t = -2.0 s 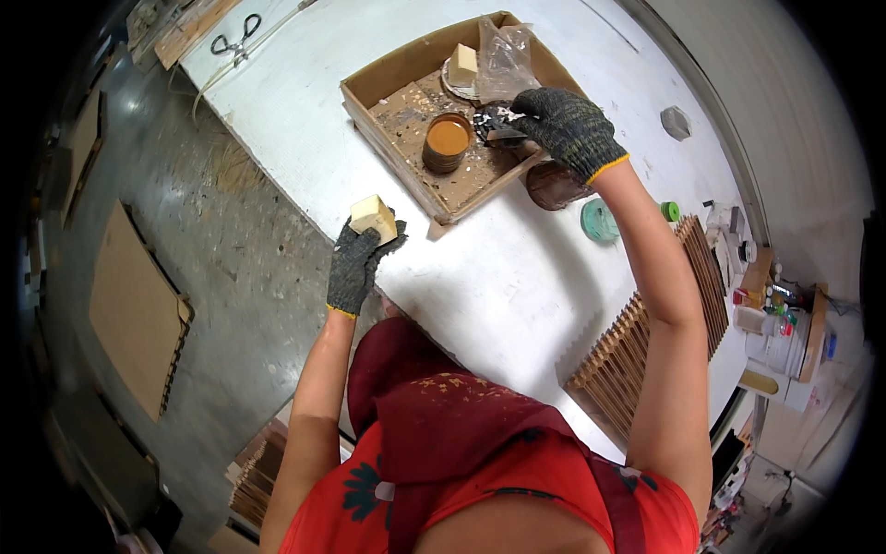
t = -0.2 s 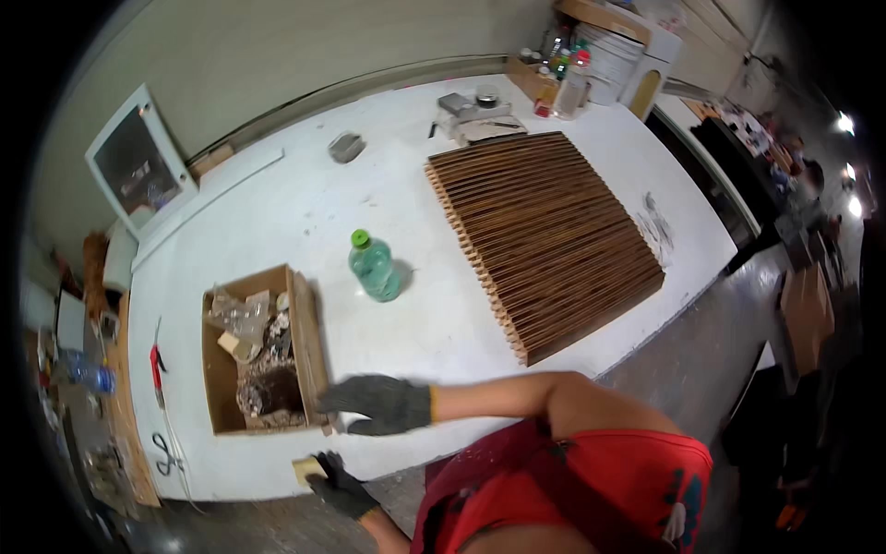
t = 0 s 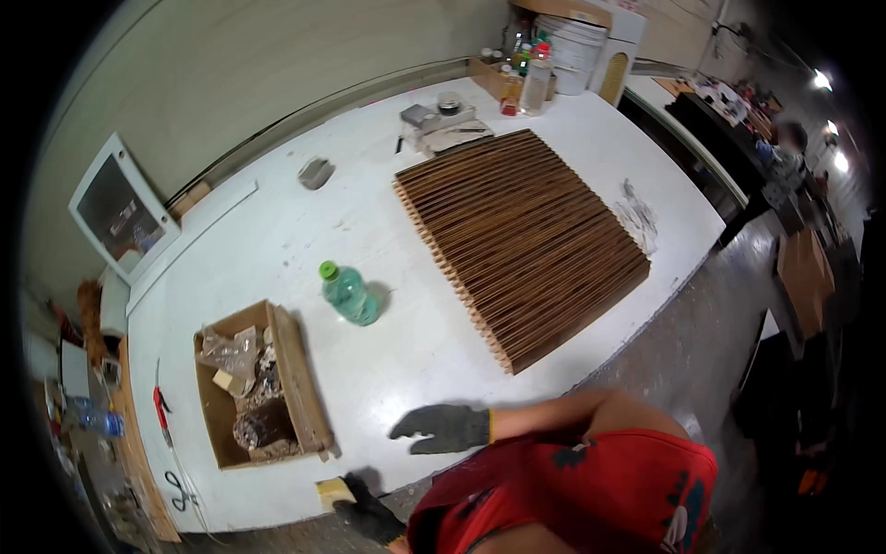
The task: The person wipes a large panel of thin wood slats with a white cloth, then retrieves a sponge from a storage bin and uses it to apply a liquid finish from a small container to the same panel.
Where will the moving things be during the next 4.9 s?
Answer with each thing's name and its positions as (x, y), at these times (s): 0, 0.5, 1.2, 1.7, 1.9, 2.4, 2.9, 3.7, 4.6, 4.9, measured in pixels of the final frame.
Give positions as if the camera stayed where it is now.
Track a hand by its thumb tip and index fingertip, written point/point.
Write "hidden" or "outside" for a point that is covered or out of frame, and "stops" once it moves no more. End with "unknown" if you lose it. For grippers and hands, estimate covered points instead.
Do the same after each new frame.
small yellow block: (334, 492) (443, 396) (536, 389) (701, 342) (709, 327) (716, 262) (718, 244) (664, 414) (490, 437) (384, 393)
left hand: (337, 498)/(335, 480) (463, 408)/(440, 381) (549, 405)/(535, 371) (704, 353)/(694, 317) (714, 324)/(704, 309) (715, 250)/(716, 247) (716, 241)/(710, 238) (669, 420)/(653, 418) (503, 507)/(482, 504) (435, 516)/(428, 507)
right hand: (412, 451)/(393, 434) (484, 419)/(460, 379) (554, 405)/(550, 374) (707, 354)/(718, 330) (717, 340)/(730, 316) (736, 300)/(738, 283) (723, 273)/(717, 264) (683, 416)/(666, 411) (509, 441)/(469, 422) (403, 394)/(369, 369)

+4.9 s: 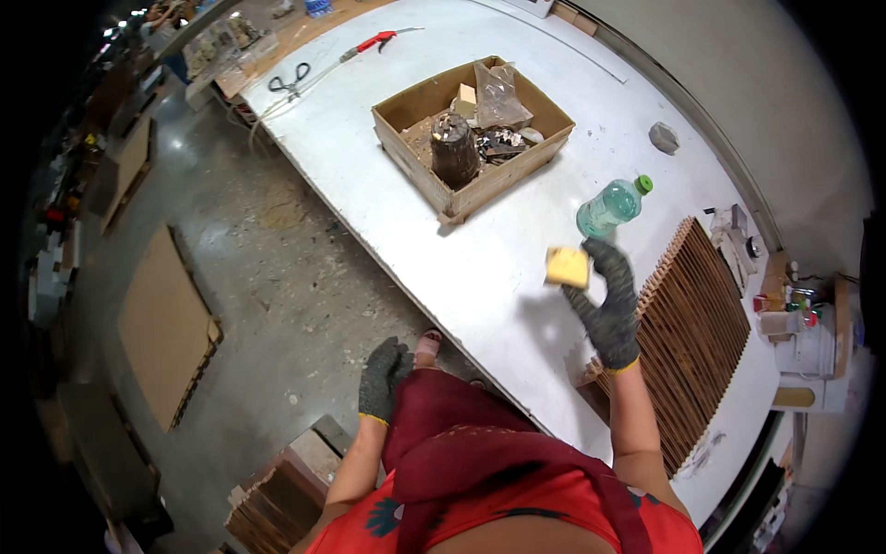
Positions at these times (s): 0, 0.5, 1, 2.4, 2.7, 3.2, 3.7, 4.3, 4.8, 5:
small yellow block: (566, 267) (533, 118) (521, 126) hidden hidden hidden hidden hidden hidden hidden
left hand: (388, 352)/(392, 341) (353, 330)/(357, 331) (357, 324)/(362, 326) (634, 540)/(626, 538) (680, 542)/(673, 544) outside (707, 528)/(715, 516) (699, 507)/(708, 499) (696, 502)/(701, 498) (692, 503)/(695, 500)
right hand: (566, 287)/(588, 246) (539, 125)/(551, 100) (558, 266)/(570, 240) outside outside outside (706, 550)/(709, 543) (732, 491)/(739, 482) (791, 382)/(794, 373) (786, 380)/(790, 369)

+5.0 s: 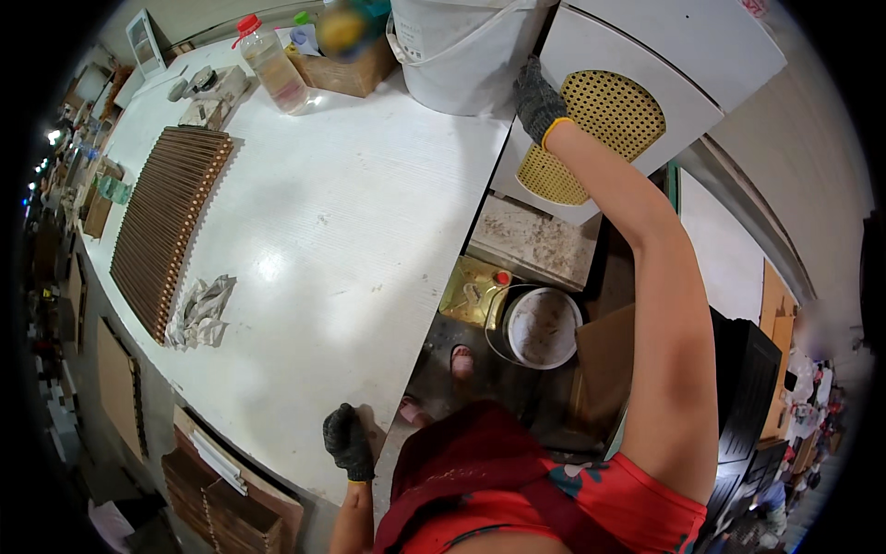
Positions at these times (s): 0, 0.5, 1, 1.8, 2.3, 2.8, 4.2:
red plastic bag of blocks: hidden (570, 88) (570, 88) (568, 150) (361, 445) (343, 411) (320, 429)
white cabinet door with cane panel: (592, 132) (613, 155) (664, 225) stops
left hand: (353, 418)/(348, 412) (360, 418)/(355, 410) (358, 405)/(356, 397) (357, 395)/(353, 386) (331, 424)/(321, 403) (322, 428)/(317, 414) (263, 440)/(257, 421)
right hand: (528, 111)/(524, 90) (532, 159)/(536, 148) (567, 276)/(574, 260) (602, 164)/(599, 150) (356, 416)/(344, 401) (357, 422)/(337, 399) (388, 360)/(383, 345)

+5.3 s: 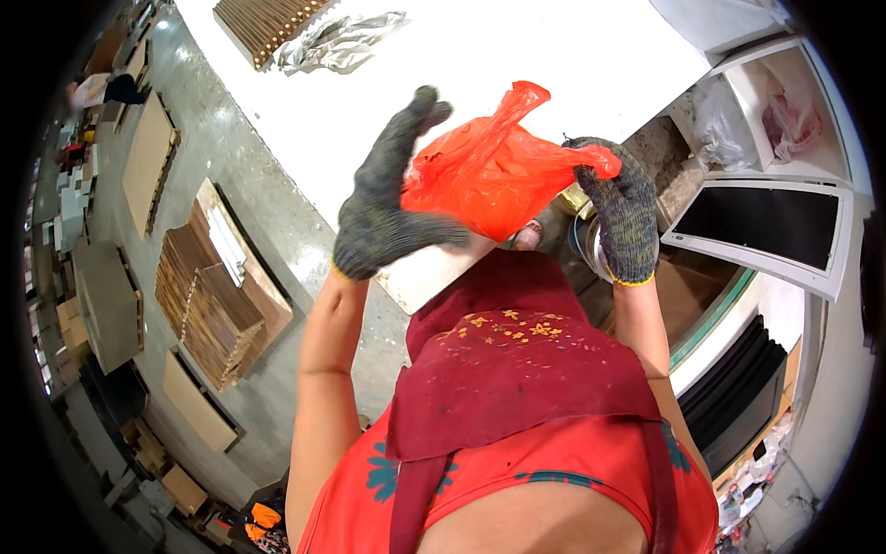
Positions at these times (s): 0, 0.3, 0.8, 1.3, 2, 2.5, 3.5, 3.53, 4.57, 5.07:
large pale yellow block: hidden hidden hidden (474, 178) (509, 153) (338, 147) (352, 157) stops
red plastic bag of blocks: (487, 173) (495, 174) (471, 192) (441, 215) (475, 193) (475, 193) (475, 193) (475, 193) (462, 201) (484, 212)
left hand: (476, 238)/(435, 98) (449, 192)/(445, 155) (417, 255)/(409, 245) (385, 234)/(383, 228) (383, 212)/(370, 105) (289, 156)/(310, 103) (357, 187)/(301, 172) (358, 196)/(300, 178) (446, 216)/(442, 183) (420, 161)/(430, 168)
right hand: (578, 169)/(578, 150) (598, 156)/(596, 140) (494, 224)/(475, 179) (490, 194)/(493, 146) (523, 170)/(529, 112) (495, 221)/(515, 137) (591, 212)/(643, 163) (593, 208)/(645, 160) (494, 214)/(493, 161) (514, 166)/(510, 147)

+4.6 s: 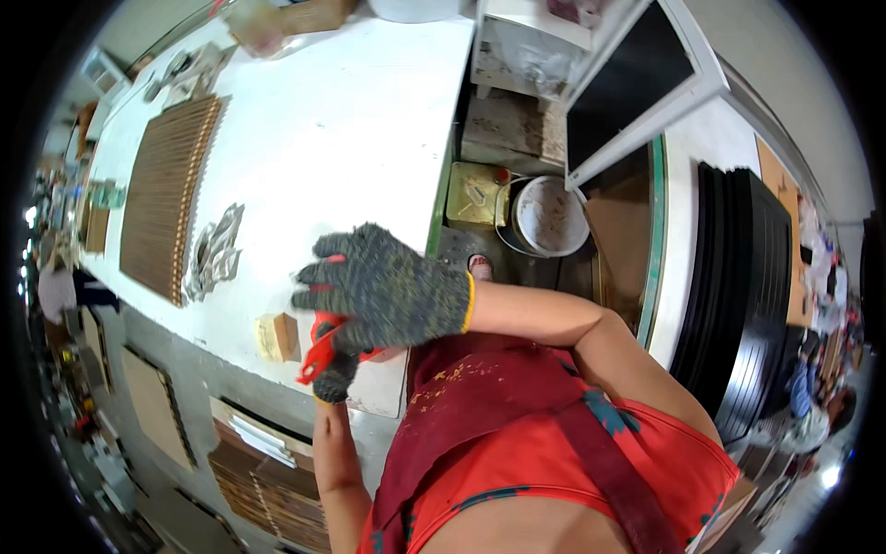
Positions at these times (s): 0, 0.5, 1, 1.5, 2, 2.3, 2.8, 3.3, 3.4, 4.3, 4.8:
red plastic bag of blocks: (339, 332) (364, 325) (361, 331) (357, 308) (370, 322) (367, 318) (360, 275) (450, 167) (472, 142) outside outside
white cabinet door with cane panel: (637, 86) (637, 86) (637, 86) (637, 86) (637, 86) (637, 86) (637, 86) (637, 86) (637, 86) (637, 86) (637, 106)
left hand: (356, 338)/(339, 315) (305, 319)/(322, 313) (308, 324)/(316, 310) (356, 331)/(360, 316) (358, 311)/(353, 305) (360, 316)/(357, 307) (306, 315)/(321, 308) (340, 250)/(337, 227) (343, 249)/(334, 228) (368, 264)/(356, 246) (372, 255)/(360, 240)
right hand: (342, 339)/(314, 308) (339, 290)/(330, 277) (343, 320)/(322, 294) (343, 318)/(317, 289) (349, 281)/(337, 279) (356, 276)/(345, 268) (405, 224)/(397, 209) (491, 163)/(487, 149) (506, 144)/(504, 130) (535, 32)/(546, 20) (614, 184)/(615, 170)

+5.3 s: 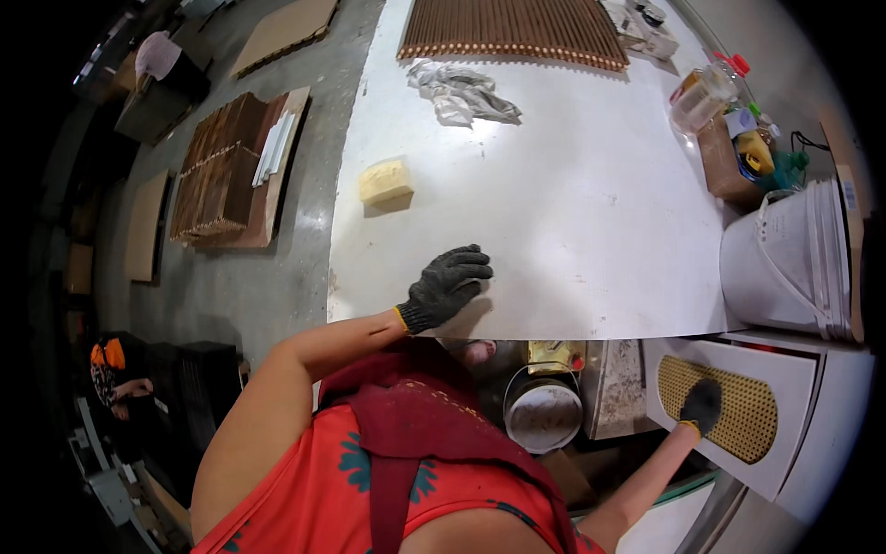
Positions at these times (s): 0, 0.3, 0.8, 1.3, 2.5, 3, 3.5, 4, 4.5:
large pale yellow block: (385, 181) (385, 181) (382, 184) (233, 163) (317, 19) outside outside outside outside
left hand: (478, 287)/(487, 275) (394, 268)/(376, 235) (378, 209)/(368, 160) (224, 176)/(236, 167) (283, 38)/(296, 35) outside outside outside outside
right hand: (696, 392)/(703, 389) (725, 379)/(732, 377) (567, 373)/(584, 352) (277, 229)/(285, 215) (313, 10)/(328, 13) outside outside outside outside

